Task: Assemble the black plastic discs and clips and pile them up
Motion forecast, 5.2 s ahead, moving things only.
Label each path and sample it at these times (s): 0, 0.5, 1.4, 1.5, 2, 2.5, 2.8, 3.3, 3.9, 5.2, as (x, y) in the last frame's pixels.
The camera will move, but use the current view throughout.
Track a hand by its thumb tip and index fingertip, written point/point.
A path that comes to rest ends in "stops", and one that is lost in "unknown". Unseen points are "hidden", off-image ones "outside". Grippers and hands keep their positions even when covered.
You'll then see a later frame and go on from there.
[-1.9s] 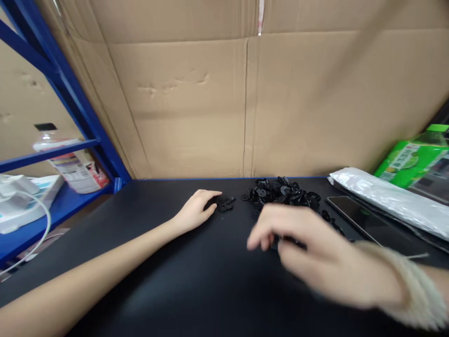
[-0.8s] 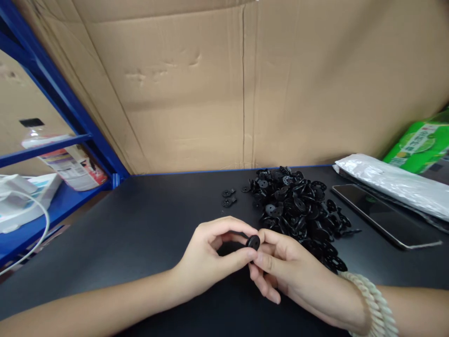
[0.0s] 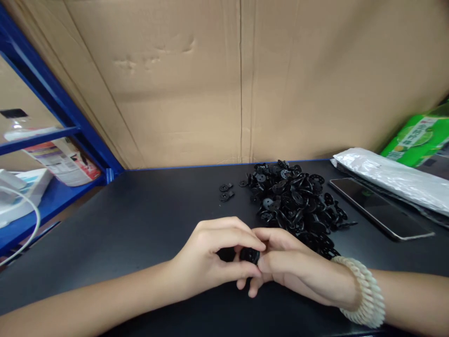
black plastic disc clip: (250, 256) (250, 255) (251, 253) (251, 254) (251, 257) (257, 267) (254, 243) (242, 219) hidden hidden
black plastic disc clip: (226, 187) (226, 187) (226, 187) (226, 187) (226, 187) (226, 187) (226, 187) (226, 187) (226, 187) (251, 240)
left hand: (265, 274)/(270, 253) (265, 276)/(271, 252) (263, 271)/(267, 253) (260, 268)/(264, 253) (258, 273)/(265, 254) (253, 257)/(258, 250) (244, 235)/(245, 233) (238, 203)/(244, 202) (236, 172)/(236, 169) (256, 253)/(261, 233)
right hand: (254, 272)/(245, 257) (258, 272)/(243, 256) (261, 273)/(244, 254) (260, 271)/(243, 253) (255, 274)/(237, 253) (258, 280)/(238, 255) (261, 272)/(248, 243) (251, 268)/(234, 225) (255, 283)/(234, 264) (251, 233)/(249, 242)

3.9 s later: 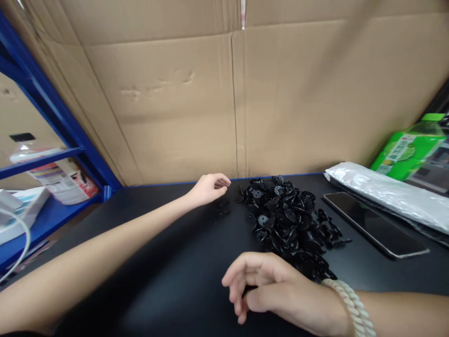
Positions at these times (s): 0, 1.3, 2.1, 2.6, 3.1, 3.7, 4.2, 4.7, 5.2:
black plastic disc clip: (222, 202) (242, 264) (243, 279) (243, 284) (248, 274) (252, 176) hidden hidden hidden
black plastic disc clip: (222, 212) (222, 212) (222, 212) (222, 212) (222, 212) (222, 212) (218, 224) (239, 270) (239, 271)
left hand: (232, 189)/(233, 186) (248, 278)/(252, 257) (254, 290)/(263, 278) (254, 299)/(265, 292) (237, 260)/(243, 249) (248, 181)/(251, 175) (217, 226)/(226, 219) (244, 279)/(254, 260) (250, 283)/(255, 262)
right hand: (247, 313)/(226, 291) (243, 256)/(242, 266) (250, 294)/(241, 283) (254, 304)/(238, 288) (253, 298)/(239, 270) (244, 310)/(228, 274) (242, 312)/(227, 290) (244, 257)/(238, 267) (244, 275)/(239, 272)

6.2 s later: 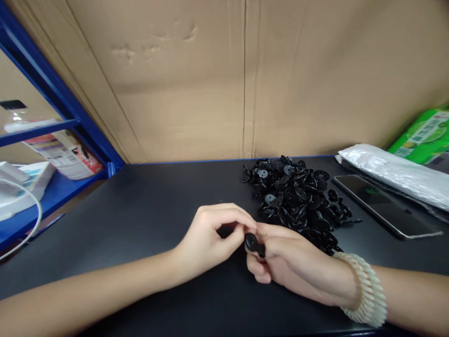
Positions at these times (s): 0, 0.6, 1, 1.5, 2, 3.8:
black plastic disc clip: (254, 244) (261, 237) (256, 242) (259, 247) (259, 250) (264, 158)
left hand: (245, 225)/(260, 234) (264, 250)/(272, 232) (265, 259)/(270, 236) (266, 266)/(274, 249) (263, 264)/(272, 248) (266, 156)/(268, 150)
right hand: (255, 257)/(253, 247) (254, 254)/(253, 246) (256, 254)/(243, 248) (269, 268)/(251, 245) (268, 274)/(256, 250) (256, 312)/(231, 279)

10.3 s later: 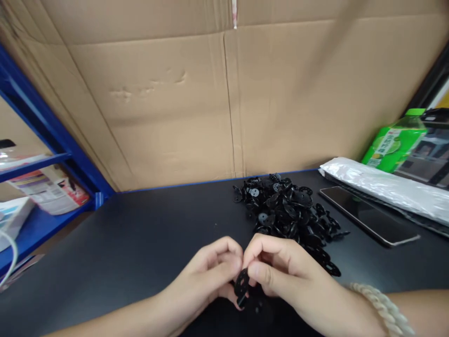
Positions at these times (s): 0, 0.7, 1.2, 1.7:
black plastic disc clip: (242, 284) (243, 252) (245, 270) (245, 270)
left hand: (241, 249)/(242, 270) (248, 265)/(243, 249) (250, 260)/(238, 279) (247, 260)/(240, 276)
right hand: (244, 265)/(246, 277) (251, 243)/(247, 261) (242, 254)/(253, 279) (244, 253)/(253, 277)

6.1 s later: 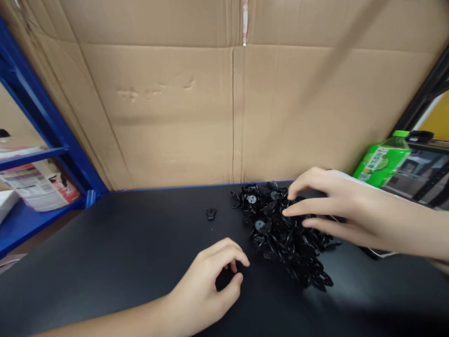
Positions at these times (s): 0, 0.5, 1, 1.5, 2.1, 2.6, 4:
black plastic disc clip: hidden (282, 205) (244, 271) (248, 278) (244, 269) (202, 215) (205, 217)
left hand: (234, 276)/(249, 272) (238, 271)/(248, 266) (249, 277)/(246, 261) (246, 271)/(251, 268) (239, 258)/(242, 255) (202, 207)/(203, 209) (235, 251)/(228, 251)
right hand: (305, 220)/(288, 215) (285, 204)/(282, 206) (247, 277)/(255, 290) (246, 272)/(252, 294) (245, 267)/(251, 287) (242, 298)/(250, 328) (257, 312)/(245, 272)

